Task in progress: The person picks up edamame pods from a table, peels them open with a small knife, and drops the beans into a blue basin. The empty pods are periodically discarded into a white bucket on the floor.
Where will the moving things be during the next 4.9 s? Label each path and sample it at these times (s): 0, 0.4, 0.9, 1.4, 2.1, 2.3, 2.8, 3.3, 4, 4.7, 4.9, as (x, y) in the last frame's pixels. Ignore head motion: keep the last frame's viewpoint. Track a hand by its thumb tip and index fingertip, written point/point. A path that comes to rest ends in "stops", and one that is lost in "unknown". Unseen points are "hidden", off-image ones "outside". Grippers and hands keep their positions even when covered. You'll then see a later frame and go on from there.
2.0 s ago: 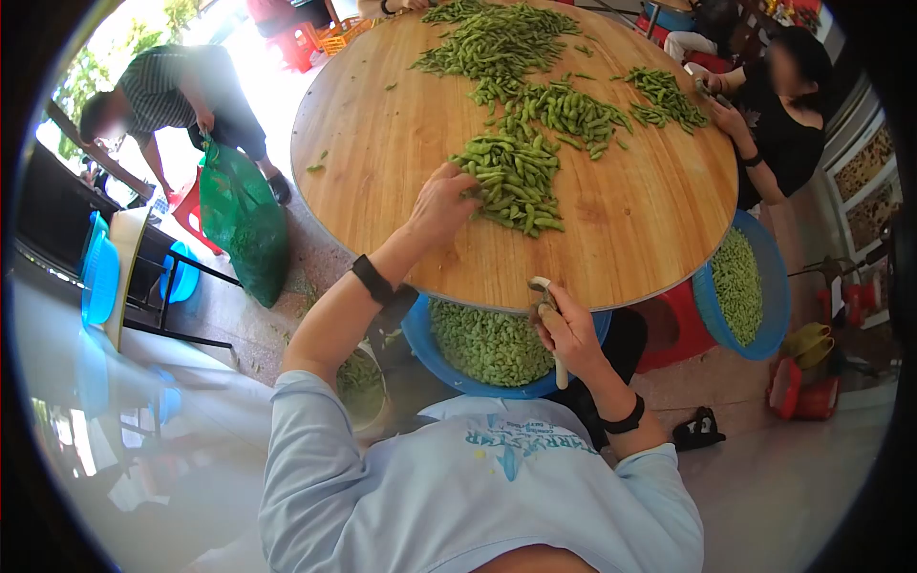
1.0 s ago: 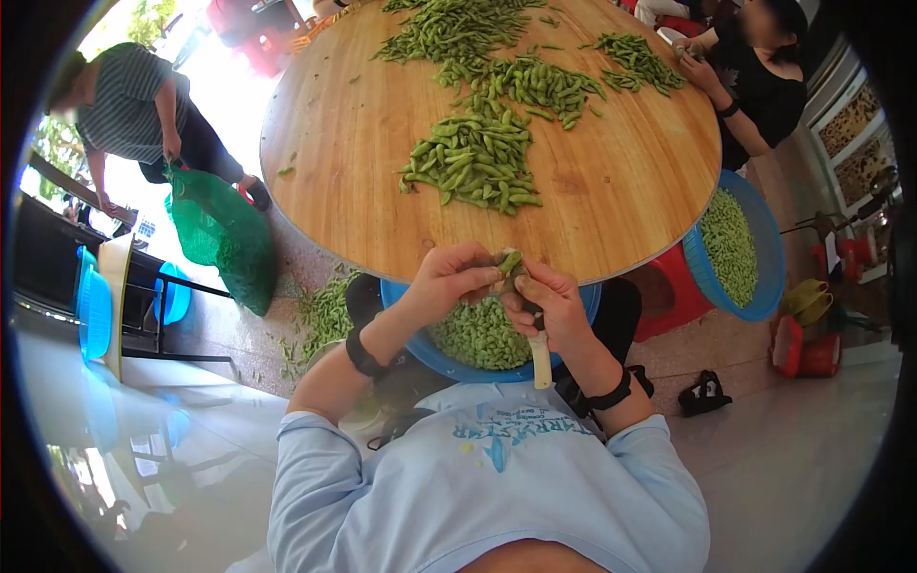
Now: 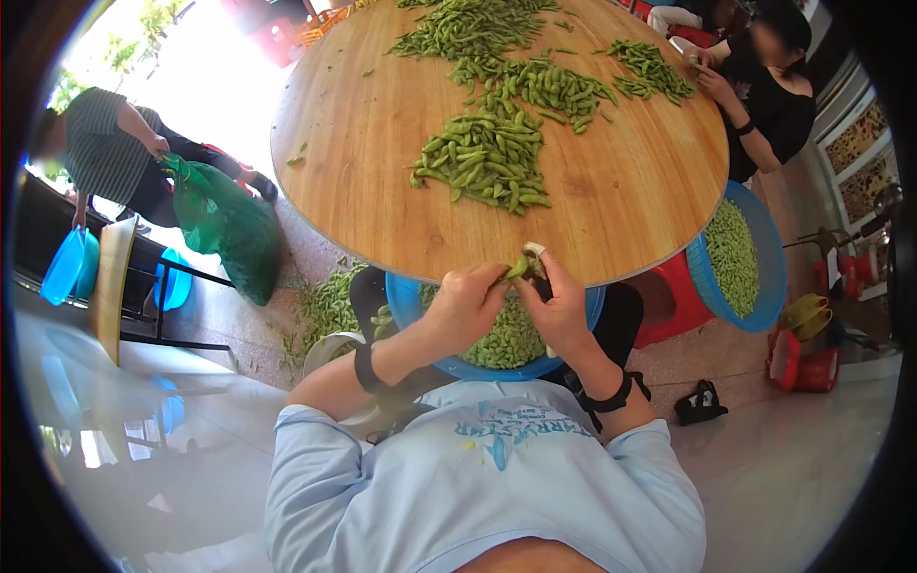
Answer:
small knife with cream handle: (545, 298) (511, 313) (508, 319) (552, 318) (542, 327) (541, 332) (537, 332) (541, 338) (532, 301) (512, 330) (528, 319)
green edamame pod: (517, 269) (495, 306) hidden hidden hidden hidden hidden hidden hidden hidden hidden
green edamame pod: hidden hidden hidden hidden (521, 260) (519, 256) (519, 263) (513, 269) (512, 283) (500, 323) (507, 319)
left hand: (504, 284)/(504, 278) (481, 323)/(480, 317) (420, 221)/(424, 209) (486, 188)/(479, 171) (505, 270)/(507, 260) (505, 271)/(508, 259) (503, 273)/(507, 260) (503, 279)/(500, 262) (504, 303)/(496, 303) (496, 327)/(500, 320) (494, 330)/(500, 302)
right hand: (522, 279)/(528, 254) (510, 306)/(507, 287) (506, 322)/(503, 307) (541, 273)/(525, 254) (537, 270)/(514, 254) (537, 273)/(514, 258) (534, 276)/(512, 261) (535, 277)/(519, 276) (518, 294)/(521, 267) (513, 327)/(510, 315) (521, 321)/(522, 307)

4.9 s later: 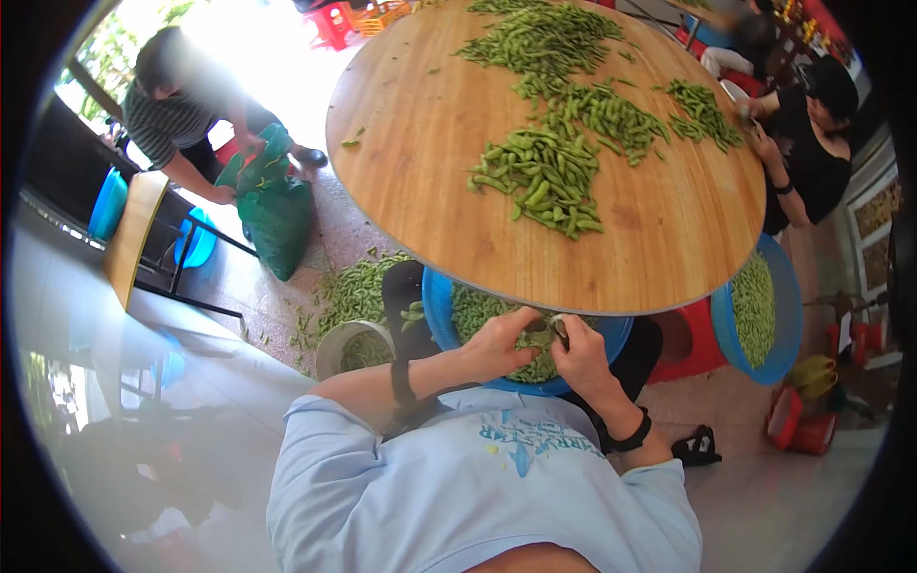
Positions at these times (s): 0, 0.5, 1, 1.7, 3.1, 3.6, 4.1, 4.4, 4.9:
small knife with cream handle: (563, 337) (545, 334) (582, 349) (577, 347) (582, 320) (549, 326) (556, 331) (583, 347) (572, 341)
green edamame pod: hidden hidden hidden (568, 272) (558, 289) (539, 322) hidden hidden hidden
left hand: (529, 342)/(539, 317) (491, 250)/(487, 243) (538, 212)/(533, 197) (557, 287)/(561, 280) (544, 303)/(544, 308) (526, 332)/(524, 332) (515, 227)/(510, 219) (528, 194)/(522, 182) (547, 269)/(548, 268)
right hand: (556, 338)/(560, 324) (536, 337)/(546, 325) (582, 306)/(567, 287) (583, 294)/(563, 275) (559, 302)/(568, 278) (548, 327)/(551, 305) (546, 332)/(548, 314) (570, 309)/(565, 283) (572, 286)/(552, 267)

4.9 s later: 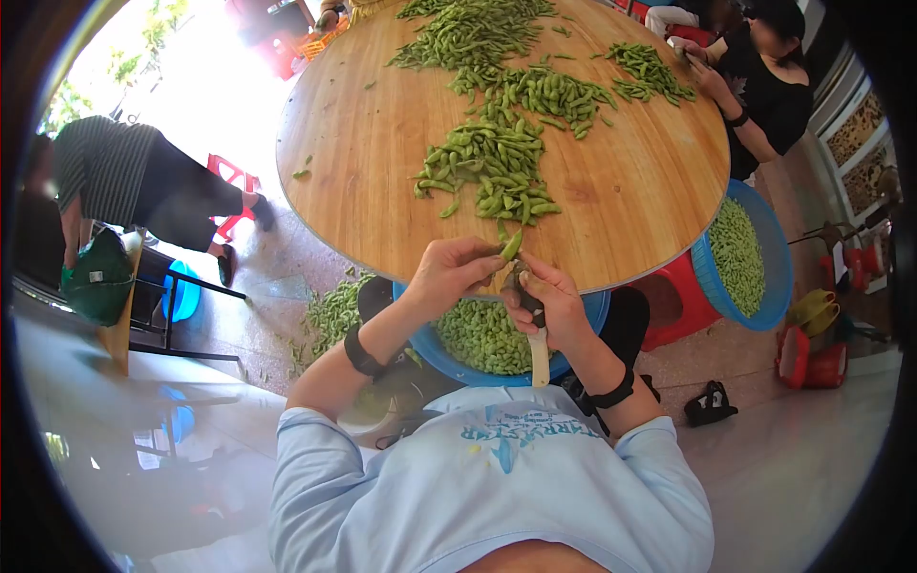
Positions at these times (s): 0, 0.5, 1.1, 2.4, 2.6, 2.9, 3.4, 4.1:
small knife with cream handle: (537, 328) (534, 334) (537, 355) (535, 296) (532, 297) (534, 307) (537, 324) (545, 291)
green edamame pod: (512, 246) (510, 257) (518, 275) (516, 292) (517, 300) (515, 306) (513, 315) hidden
left hand: (498, 261)/(501, 260) (496, 273)/(498, 259) (496, 283)/(500, 279) (506, 321)/(500, 311) (504, 324)/(499, 319) (502, 324)/(503, 316) (502, 336)/(502, 312) (431, 186)/(431, 169)
right hand: (526, 273)/(503, 258) (525, 278)/(506, 269) (533, 282)/(513, 277) (522, 299)/(519, 274) (522, 302)/(520, 286) (516, 320)/(511, 306) (530, 323)/(528, 306) (534, 298)/(525, 275)

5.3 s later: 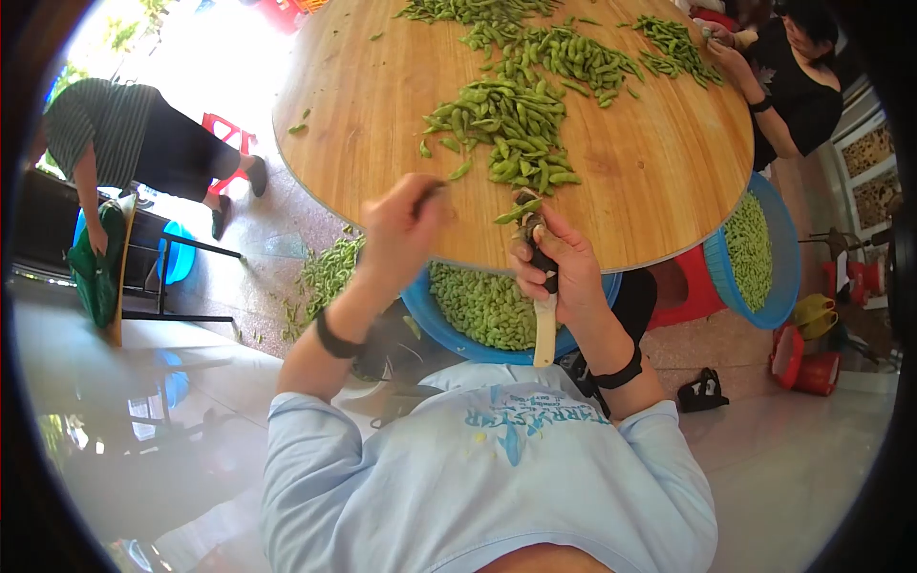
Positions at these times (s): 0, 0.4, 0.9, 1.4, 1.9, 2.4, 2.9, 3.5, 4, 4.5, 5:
small knife with cream handle: (546, 294) (537, 307) (530, 301) (532, 305) (538, 303) (547, 301) (547, 300) (556, 262) (552, 273) (548, 296) (551, 312)
green edamame pod: (514, 213) (506, 220) (511, 220) (512, 227) (512, 229) (530, 227) (535, 241) (535, 243) (538, 262) (524, 263) (520, 266)
left hand: (428, 200)/(430, 189) (478, 240)/(475, 221) (498, 238)/(494, 227) (499, 245)/(496, 233) (494, 230)/(500, 233) (511, 244)/(513, 239) (517, 260)/(514, 247) (512, 254)/(512, 250) (524, 283)/(525, 262) (515, 271)/(518, 258) (507, 260)/(513, 267)
right hand: (545, 229)/(525, 197) (531, 236)/(506, 216) (522, 243)/(503, 212) (521, 249)/(500, 218) (528, 247)/(510, 234) (528, 246)/(520, 228) (532, 256)/(529, 234) (532, 257)/(542, 225) (533, 276)/(535, 260) (524, 285)/(526, 274) (529, 283)/(527, 263)

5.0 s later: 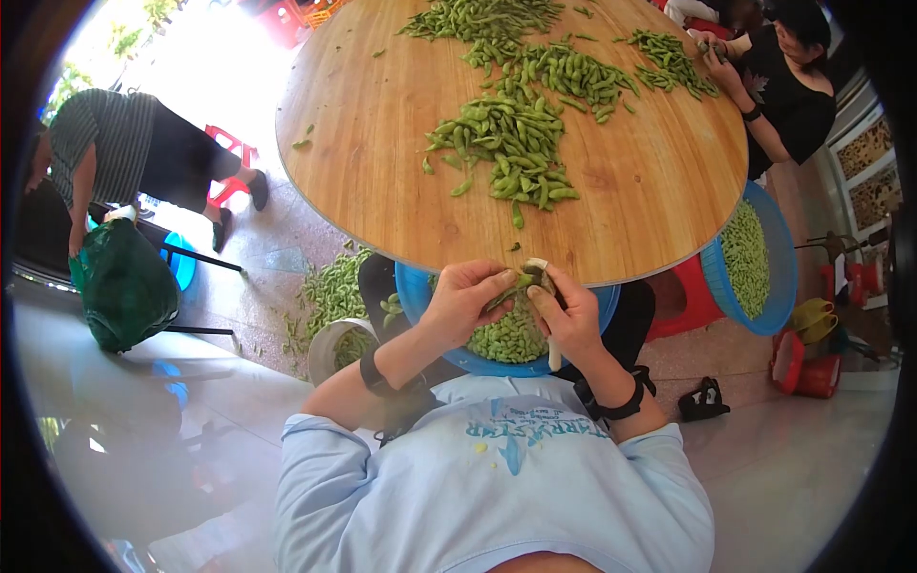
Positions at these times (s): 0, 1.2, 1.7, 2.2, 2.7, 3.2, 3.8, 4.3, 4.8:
small knife with cream handle: (552, 324) (545, 343) (553, 310) (567, 314) (567, 322) (582, 298) (618, 278) stops
green edamame pod: (521, 279) (517, 282) (520, 292) (550, 301) hidden hidden hidden hidden hidden
left hand: (509, 274)/(515, 280) (506, 283)/(507, 275) (510, 290)/(512, 288) (541, 306)/(541, 309) (459, 250)/(470, 235) (428, 304)/(445, 279) (488, 284)/(502, 268) (487, 284)/(497, 266) (357, 324)/(360, 320)
right hand: (530, 296)/(528, 276) (525, 301)/(513, 271) (527, 308)/(530, 286) (558, 312)/(560, 293) (555, 323)/(553, 307) (562, 299)/(557, 283) (615, 238)/(612, 219) stops

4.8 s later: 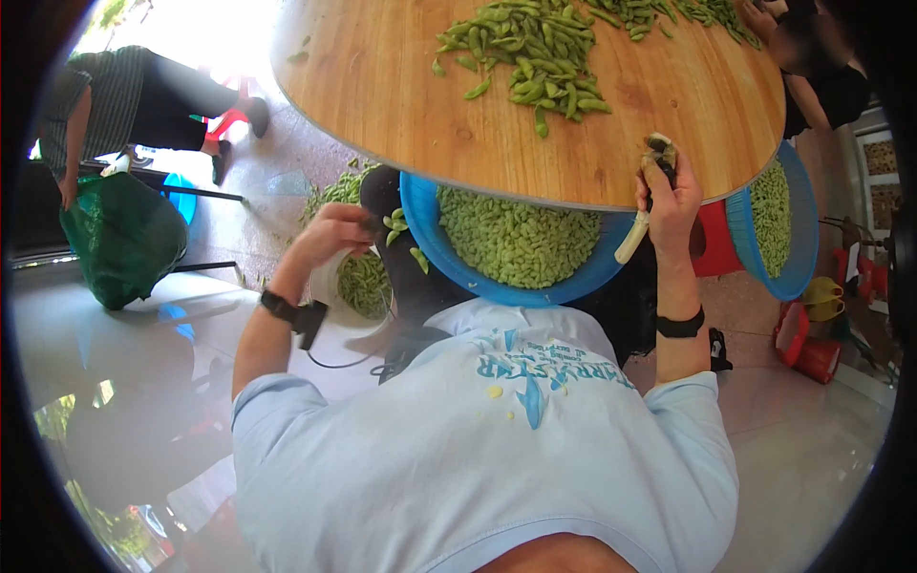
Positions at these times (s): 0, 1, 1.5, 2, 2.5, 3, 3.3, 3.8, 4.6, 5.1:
small knife with cream handle: (646, 208) (642, 211) (571, 244) (568, 242) (571, 250) (581, 223) (584, 236) (575, 236) (584, 276) (574, 265)
green edamame pod: hidden hidden (557, 168) (549, 166) (556, 173) (561, 196) (544, 208) hidden hidden hidden
left hand: (356, 244)/(360, 239) (448, 73)/(453, 60) (541, 160)/(548, 152) (537, 165)/(530, 140) (543, 174)/(532, 142) (548, 186)/(546, 155) (507, 207)/(511, 196) (483, 90)/(473, 77) (537, 192)/(540, 172) (537, 184)/(538, 171)
right hand: (648, 159)/(649, 141) (650, 164)/(643, 134) (568, 188)/(556, 148) (564, 192)/(545, 153) (569, 202)/(553, 159) (556, 221)/(558, 179) (555, 234)/(559, 200) (567, 245)/(568, 209) (572, 216)/(547, 187) (570, 210)/(542, 185)

